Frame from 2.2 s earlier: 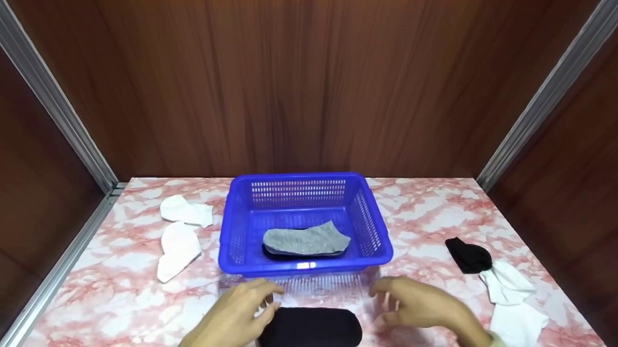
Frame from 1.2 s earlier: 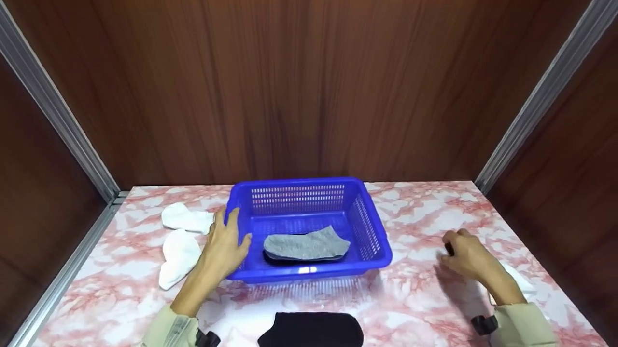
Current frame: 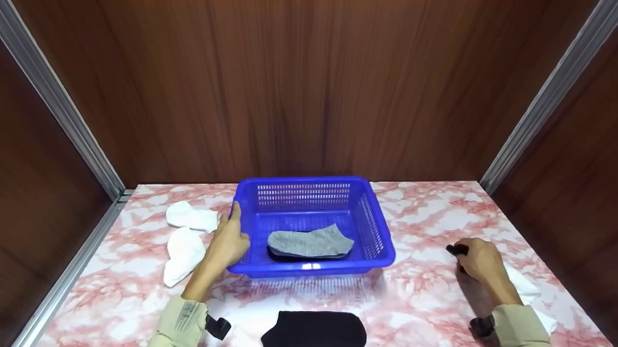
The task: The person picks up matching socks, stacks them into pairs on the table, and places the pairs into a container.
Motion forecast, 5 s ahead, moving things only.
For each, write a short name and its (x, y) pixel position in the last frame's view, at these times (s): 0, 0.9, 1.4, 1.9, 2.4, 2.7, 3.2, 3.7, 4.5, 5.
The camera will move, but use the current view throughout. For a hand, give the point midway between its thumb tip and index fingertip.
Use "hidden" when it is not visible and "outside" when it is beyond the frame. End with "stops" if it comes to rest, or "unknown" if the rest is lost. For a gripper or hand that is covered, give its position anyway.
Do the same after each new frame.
black ankle sock: (457, 252) (436, 255) (417, 276) (363, 316) (345, 320) (330, 326) (320, 328) (321, 328) (319, 330) (322, 319)
left hand: (244, 214) (244, 209) (259, 215) (347, 306) (333, 327) (304, 332) (284, 342) (300, 345) (302, 331) (301, 299)
right hand: (461, 249) (431, 245) (405, 265) (361, 299) (357, 304) (358, 314) (360, 331) outside outside (360, 310)

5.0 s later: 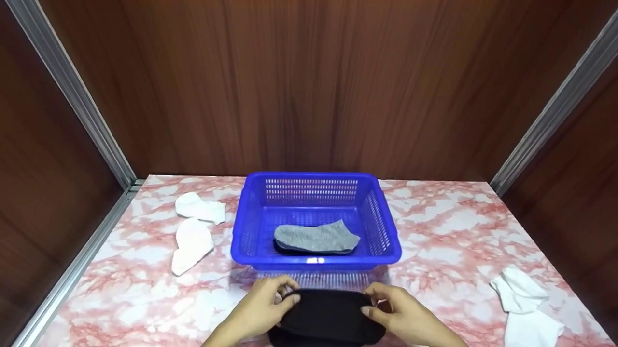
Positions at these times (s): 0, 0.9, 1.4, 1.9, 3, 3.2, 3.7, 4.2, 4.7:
black ankle sock: (319, 340) (319, 340) (319, 340) (319, 340) (319, 340) (319, 340) (316, 329) (315, 329) (318, 322)
black ankle sock: (326, 312) (331, 318) (326, 316) (315, 311) (319, 322) (320, 314) stops
left hand: (306, 292) (333, 310) (329, 304) (291, 297) (292, 313) (295, 305) (293, 306) (294, 305) (296, 298)
right hand: (365, 306) (333, 301) (338, 288) (347, 303) (358, 317) (358, 308) (364, 303) (360, 302) (364, 298)

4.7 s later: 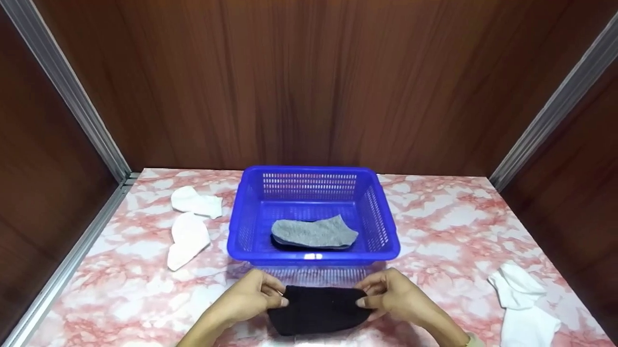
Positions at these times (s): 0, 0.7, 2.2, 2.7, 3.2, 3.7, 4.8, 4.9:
black ankle sock: (315, 322) (320, 286) (305, 213) (304, 216) (307, 238) (310, 240) (306, 233) hidden
black ankle sock: (319, 308) (322, 277) (305, 209) (304, 212) (307, 235) (311, 238) (306, 230) (307, 229)
left hand: (293, 294) (295, 259) (288, 198) (289, 196) (291, 219) (288, 225) (288, 215) (288, 212)
right hand: (362, 294) (371, 269) (343, 205) (338, 208) (343, 220) (348, 228) (343, 216) (344, 212)

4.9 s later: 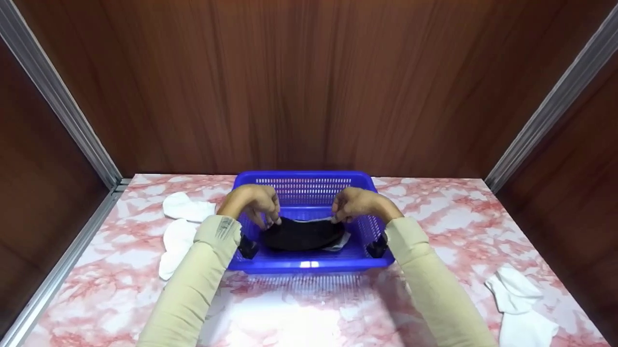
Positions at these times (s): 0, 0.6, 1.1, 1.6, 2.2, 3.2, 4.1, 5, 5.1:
white ankle sock: (177, 246) (177, 246) (177, 246) (183, 248) (183, 247) (181, 257) (205, 287) (274, 326) (281, 329)
left hand: (283, 216) (268, 185) (221, 192) (192, 233) (190, 235) (192, 243) (221, 271) (284, 311) (289, 312)
right hand: (340, 215) (363, 198) (367, 196) (376, 201) (378, 201) unknown

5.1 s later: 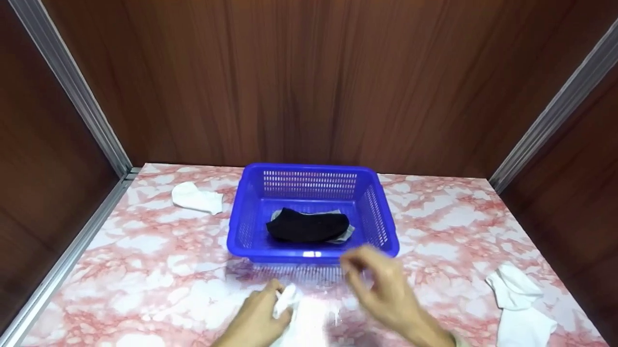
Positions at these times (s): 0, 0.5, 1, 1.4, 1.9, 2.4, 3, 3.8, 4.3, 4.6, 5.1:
white ankle sock: (287, 314) (302, 325) (294, 323) (304, 325) (319, 324) (318, 324) (321, 322) stops
left hand: (294, 300) (308, 296) (293, 308) (282, 316) (296, 308) (299, 330) (305, 322) (305, 322) (306, 287) (299, 251) (282, 201)
right hand: (346, 261) (315, 324) (301, 344) (344, 327) (351, 308) (356, 333) (354, 320) (357, 325) (370, 305) (397, 291) (458, 277)

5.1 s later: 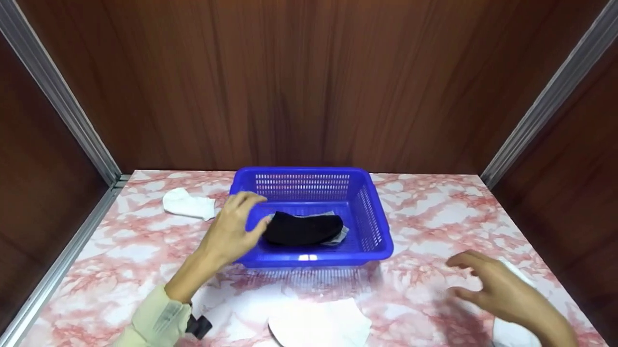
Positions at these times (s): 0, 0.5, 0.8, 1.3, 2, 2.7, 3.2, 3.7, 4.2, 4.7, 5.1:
white ankle sock: (517, 272) (517, 272) (502, 277) (502, 274) (517, 270) (501, 252) (458, 261) (404, 289) (359, 299) (329, 322) (338, 322)
left hand: (274, 205) (259, 189) (249, 185) (243, 190) (244, 190) (244, 190) (244, 190) (242, 184) (295, 245) (336, 309) (328, 311)
right hand: (452, 275) (491, 264) (501, 268) (502, 271) (518, 263) (502, 249) (458, 259) (403, 285) (361, 297) (340, 320) (349, 305)

